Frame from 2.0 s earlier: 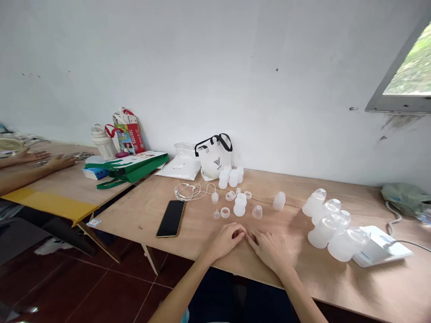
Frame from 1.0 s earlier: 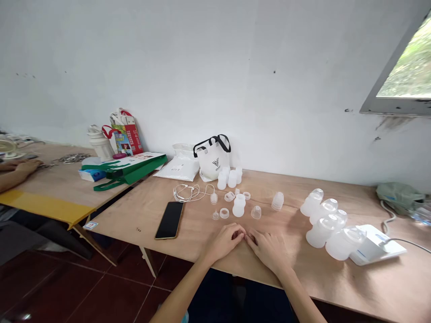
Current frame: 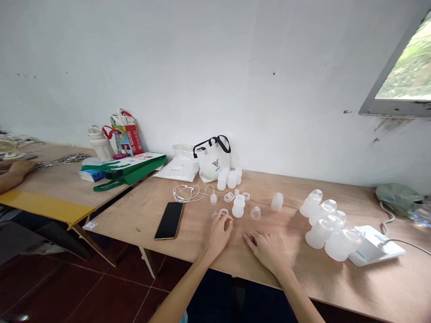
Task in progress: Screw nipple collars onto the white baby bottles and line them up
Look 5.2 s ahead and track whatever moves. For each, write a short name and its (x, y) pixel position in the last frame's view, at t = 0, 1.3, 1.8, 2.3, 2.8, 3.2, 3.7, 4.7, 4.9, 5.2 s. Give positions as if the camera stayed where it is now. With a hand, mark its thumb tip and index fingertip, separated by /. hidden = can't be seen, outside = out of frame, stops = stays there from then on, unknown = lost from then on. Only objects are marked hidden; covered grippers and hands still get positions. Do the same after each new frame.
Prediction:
clear silicone nipple: (214, 215) hidden (243, 228) (247, 225) (249, 226) (249, 231) (248, 230) (245, 228) (243, 226) (243, 224)
white screw collar ring: (224, 213) (234, 220) (243, 221) (246, 225) (248, 226) (249, 231) (249, 238) (244, 228) (242, 226) (241, 224)
left hand: (230, 221)/(233, 224) (240, 222)/(237, 224) (243, 224)/(241, 225) (246, 227)/(247, 222) (249, 230)/(253, 222) (250, 237)/(254, 230) (245, 248)/(254, 240) (244, 224)/(245, 224) (243, 223)/(242, 223) (241, 221)/(243, 219)
right hand: (248, 234)/(252, 245) (245, 234)/(245, 237) (246, 234)/(243, 232) (250, 233)/(244, 229) (253, 231)/(251, 229) (252, 233)/(251, 231) (250, 239)/(254, 237) (251, 225)/(245, 224) (249, 229)/(242, 231) (249, 227)/(243, 223)

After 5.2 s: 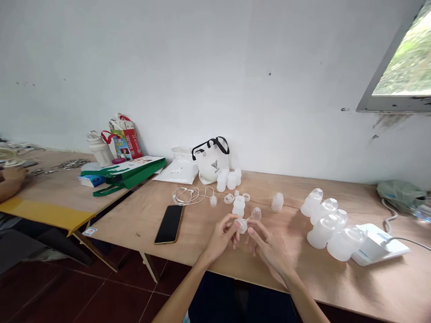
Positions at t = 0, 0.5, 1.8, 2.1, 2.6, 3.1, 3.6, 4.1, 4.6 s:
clear silicone nipple: (242, 226) (248, 229) (260, 226) (260, 232) (261, 234) (264, 226) (249, 201) (242, 200) (249, 215)
white screw collar ring: (241, 226) (246, 229) (255, 227) (255, 232) (256, 234) (258, 226) (245, 205) (238, 203) (242, 215)
white baby bottle: (238, 206) (238, 206) (237, 228) (235, 234) (235, 232) (240, 227) (230, 214) (222, 211) (224, 216)
clear dome bottle cap: (256, 214) (256, 214) (256, 214) (256, 214) (256, 214) (256, 214) (256, 214) (256, 217) (266, 216)
left hand: (241, 223)/(243, 221) (241, 225)/(248, 220) (243, 237)/(239, 222) (242, 237)/(238, 231) (240, 233)/(238, 226) (242, 239)/(240, 213) (233, 219)/(231, 210) (227, 215)/(222, 207) (227, 222)/(220, 210)
right hand: (249, 229)/(243, 225) (256, 223)/(253, 229) (265, 229)/(264, 231) (265, 235)/(265, 240) (264, 232)/(261, 238) (267, 220)/(268, 239) (268, 222)/(264, 214) (259, 230)/(253, 218) (269, 222)/(267, 210)

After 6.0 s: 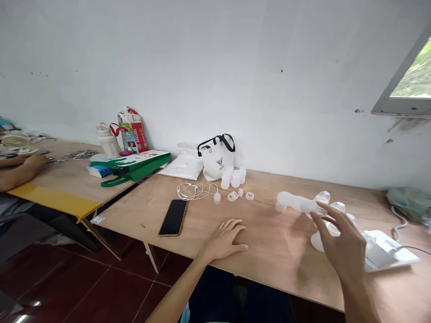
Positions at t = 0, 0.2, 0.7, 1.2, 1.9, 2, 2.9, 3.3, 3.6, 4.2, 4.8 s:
white screw collar ring: (307, 205) (319, 208) hidden hidden hidden hidden hidden hidden hidden hidden hidden
white baby bottle: (293, 201) (309, 206) (316, 221) stops
clear dome bottle cap: (317, 208) (325, 207) stops
left hand: (249, 250)/(248, 230) (250, 249)/(248, 230) (248, 245)/(248, 230) (246, 237)/(245, 225) stops
right hand: (314, 214)/(316, 203) (326, 205)/(326, 199) (324, 207)/(323, 203) (270, 225)/(263, 223) (250, 235)/(245, 225) stops

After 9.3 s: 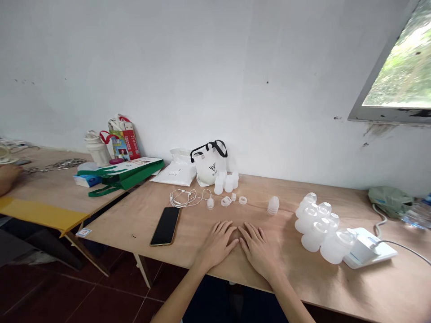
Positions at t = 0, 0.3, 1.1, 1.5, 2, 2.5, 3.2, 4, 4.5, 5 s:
white baby bottle: (228, 184) (228, 184) (228, 184) (228, 184) (228, 184) (228, 184) (231, 184) (240, 214) (246, 214) (246, 214)
clear silicone nipple: hidden hidden hidden hidden (211, 202) (209, 201) (214, 199) (220, 216) (222, 230) (222, 232)
clear silicone nipple: hidden hidden hidden hidden hidden hidden (214, 200) (219, 216) (223, 216) (223, 216)
left hand: (238, 241)/(238, 229) (238, 241)/(238, 229) (222, 225)/(223, 214) (215, 215)/(212, 203) (213, 203)/(216, 199) (210, 201)/(215, 199) (216, 199)/(217, 195) (223, 220)/(223, 216) (224, 221)/(222, 214) unknown
right hand: (243, 239)/(238, 229) (243, 239)/(239, 229) (242, 239)/(239, 228) (242, 239)/(239, 228) (242, 239)/(238, 228) (235, 220)/(232, 211) (227, 185)/(230, 181) (241, 212)/(238, 209) (258, 206)/(255, 201) (270, 208)/(271, 197)

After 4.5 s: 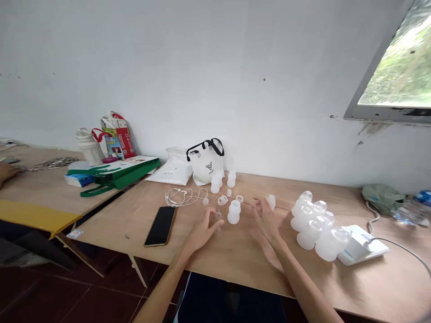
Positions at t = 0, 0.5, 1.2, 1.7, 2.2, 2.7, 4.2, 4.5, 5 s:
white baby bottle: (215, 185) (215, 185) (215, 185) (215, 185) (215, 185) (219, 187) (242, 229) stops
white screw collar ring: (224, 199) (225, 206) (228, 217) (229, 231) (226, 237) (226, 237) (226, 237) (226, 232) (227, 230)
white screw collar ring: (221, 202) (223, 209) (227, 220) stops
clear dome bottle cap: hidden hidden (267, 202) (267, 202) (267, 203) (267, 203) (257, 232) stops
clear dome bottle cap: hidden hidden hidden hidden hidden (267, 206) (254, 218) stops
right hand: (254, 205)/(252, 199) (267, 207)/(267, 195) (267, 208)/(267, 196) (267, 208)/(268, 195) (266, 207)/(267, 195) (266, 207)/(267, 195) (258, 236)/(254, 225) (258, 236)/(254, 228) (241, 247)/(236, 252)

